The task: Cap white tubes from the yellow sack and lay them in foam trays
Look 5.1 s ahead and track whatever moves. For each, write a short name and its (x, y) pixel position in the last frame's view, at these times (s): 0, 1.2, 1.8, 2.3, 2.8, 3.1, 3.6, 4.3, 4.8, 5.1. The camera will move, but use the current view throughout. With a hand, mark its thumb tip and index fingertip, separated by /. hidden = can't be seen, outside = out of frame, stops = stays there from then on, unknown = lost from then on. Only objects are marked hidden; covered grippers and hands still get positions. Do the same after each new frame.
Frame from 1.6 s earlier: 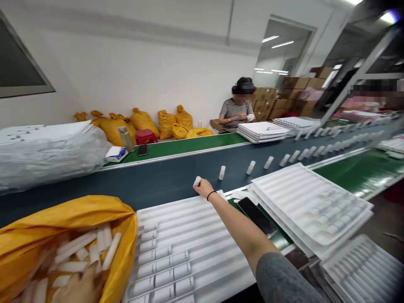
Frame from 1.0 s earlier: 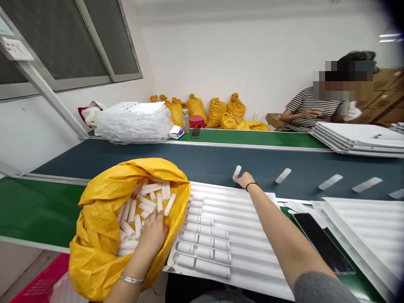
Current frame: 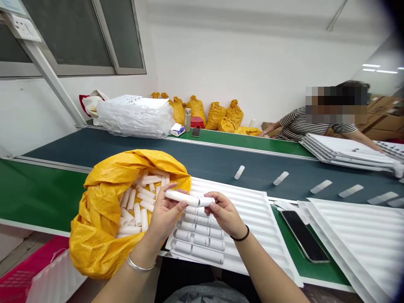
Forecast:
white tube: hidden (183, 215) (202, 181) (230, 169) (230, 175) stops
white tube: hidden hidden hidden hidden (163, 203) (168, 202) (173, 206) (179, 217) (214, 185) (231, 174)
white tube cap: (207, 201) (208, 212) (203, 200) hidden hidden hidden hidden hidden hidden hidden
white tube cap: hidden hidden hidden hidden (195, 197) (193, 197) (193, 200) (195, 214) hidden hidden
left hand: (184, 200)/(174, 186) (188, 221)/(194, 208) (168, 217)/(167, 198) (151, 216)/(149, 207) (167, 207)/(165, 198) (166, 208)/(169, 194) (171, 214)/(175, 203) (183, 225)/(189, 205) (154, 211)/(159, 206) (142, 219)/(150, 214)
right hand: (212, 202)/(206, 196) (210, 214)/(204, 208) (204, 201)/(204, 195) (229, 179)/(232, 179) (198, 197)/(197, 194) (196, 199)/(196, 198) (197, 203)/(191, 196) (197, 211)/(191, 212) (214, 188)/(213, 184) (229, 176)/(232, 176)

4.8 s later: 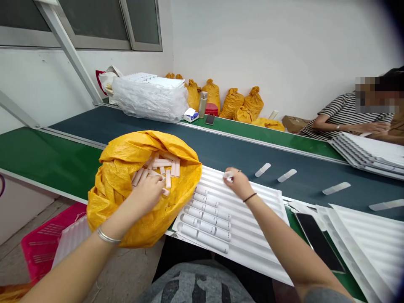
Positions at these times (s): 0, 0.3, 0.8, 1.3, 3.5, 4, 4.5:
white tube: (228, 176) (247, 167) (291, 179) stops
white tube: hidden hidden (189, 196) (147, 210) hidden (259, 170) (259, 170)
white tube: hidden hidden hidden hidden hidden (182, 191) (182, 207)
left hand: (164, 192)/(169, 188) (152, 199)/(159, 195) (178, 196)/(178, 187) (162, 199)/(164, 183) (158, 188)/(156, 187) (180, 194)/(182, 185) (180, 201)/(185, 190)
right hand: (225, 179)/(225, 175) (242, 168)/(246, 169) (206, 195)/(203, 194) (207, 193)/(206, 189) unknown

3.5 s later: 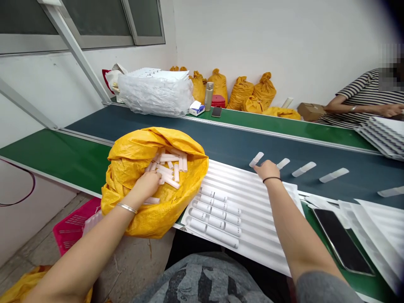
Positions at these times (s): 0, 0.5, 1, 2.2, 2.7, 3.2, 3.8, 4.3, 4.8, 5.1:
white tube: hidden hidden hidden (254, 155) (298, 166) stops
white tube: hidden hidden hidden hidden (181, 174) (176, 178) hidden (189, 199) (250, 156) (276, 159)
white tube cap: hidden hidden hidden hidden (240, 171) (207, 185) (211, 193) (207, 197) hidden hidden
left hand: (166, 184)/(164, 182) (186, 189)/(188, 180) (187, 196)/(191, 185) (167, 180)/(172, 177) (177, 181)/(181, 176) (180, 180)/(171, 167) (195, 201)/(198, 195) (196, 201)/(196, 187) (167, 176)/(170, 172) (177, 179)/(176, 173)

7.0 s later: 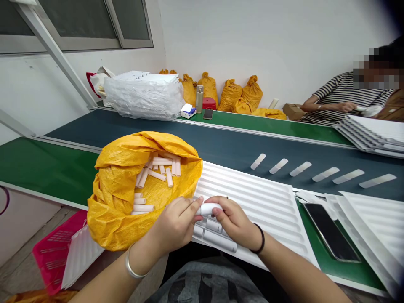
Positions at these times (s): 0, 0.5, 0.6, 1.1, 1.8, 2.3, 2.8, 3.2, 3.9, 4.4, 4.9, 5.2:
white tube: hidden (241, 157) (241, 156) (288, 165) stops
white tube: hidden hidden hidden (171, 176) (195, 198) (188, 199) (210, 165) (230, 157) (255, 161) stops
white tube: hidden hidden hidden hidden hidden hidden hidden (162, 189) hidden hidden hidden (205, 158)
white tube cap: hidden hidden hidden (224, 209) (214, 192) (207, 196) (217, 168) hidden hidden hidden hidden hidden
white tube cap: hidden hidden hidden hidden hidden hidden hidden hidden (207, 185) (203, 189) (201, 195) hidden
left hand: (198, 216)/(206, 199) (158, 176)/(163, 176) (158, 177)/(163, 177) (174, 185)/(172, 175) (192, 203)/(198, 188) (191, 204)/(195, 196) (172, 184)/(175, 175) (163, 185)/(169, 183) (181, 191)/(185, 181) (184, 200)/(188, 188) (189, 203)/(193, 192) (172, 178)/(173, 168)
right hand: (214, 210)/(205, 206) (235, 160)/(238, 160) (237, 163)/(240, 162) (222, 211)/(221, 212) (222, 197)/(214, 188) (213, 200)/(207, 189) (216, 172)/(217, 168) (229, 165)/(232, 166) (208, 187)/(203, 179) (212, 194)/(203, 184) (207, 200)/(199, 190) (213, 169)/(213, 164)

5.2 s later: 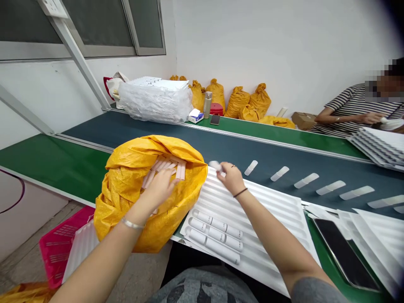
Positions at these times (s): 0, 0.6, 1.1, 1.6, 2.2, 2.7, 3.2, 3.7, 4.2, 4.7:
white tube: (215, 166) (241, 167) stops
white tube: hidden (176, 177) (186, 208) hidden hidden (195, 177) (235, 161) (241, 166) stops
white tube: hidden hidden hidden hidden hidden hidden hidden (182, 183) (197, 198) (194, 206)
white tube cap: hidden hidden (212, 195) (212, 195) (210, 205) (210, 181) hidden hidden hidden hidden
white tube cap: hidden hidden hidden hidden hidden (219, 225) (219, 225) (218, 221) (222, 196) (212, 204)
left hand: (178, 182)/(179, 172) (175, 181)/(176, 178) (184, 194)/(186, 184) (192, 205)/(198, 197) (195, 211)/(202, 200) (178, 194)/(177, 178) unknown
right hand: (219, 175)/(219, 170) (215, 195)/(215, 195) (209, 195)/(209, 191) (218, 200)/(210, 189) (211, 209)/(206, 198) (211, 182)/(211, 177) (227, 173)/(231, 172) (218, 223)/(218, 223) (226, 202)/(219, 191) (218, 210)/(211, 199)

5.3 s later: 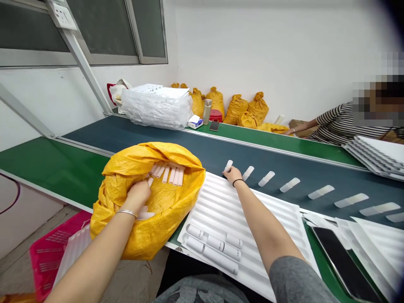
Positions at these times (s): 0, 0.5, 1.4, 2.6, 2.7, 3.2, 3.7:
white tube: (228, 167) (248, 172) stops
white tube: (150, 182) (174, 187) (191, 200) (187, 207) (193, 189) (227, 165) (232, 165)
white tube cap: (195, 231) (195, 231) (211, 199) (202, 209) (207, 191) hidden hidden
left hand: (151, 187)/(148, 184) (174, 189)/(175, 184) (186, 205)/(190, 194) (191, 215)/(194, 201) (181, 202)/(182, 190) (169, 183)/(170, 180) (190, 195)/(193, 185)
right hand: (224, 169)/(227, 170) (204, 229)/(205, 232) (216, 204)/(210, 194) (203, 210)/(200, 204) (208, 193)/(208, 189) (228, 173)/(231, 169) (239, 240)/(236, 237)

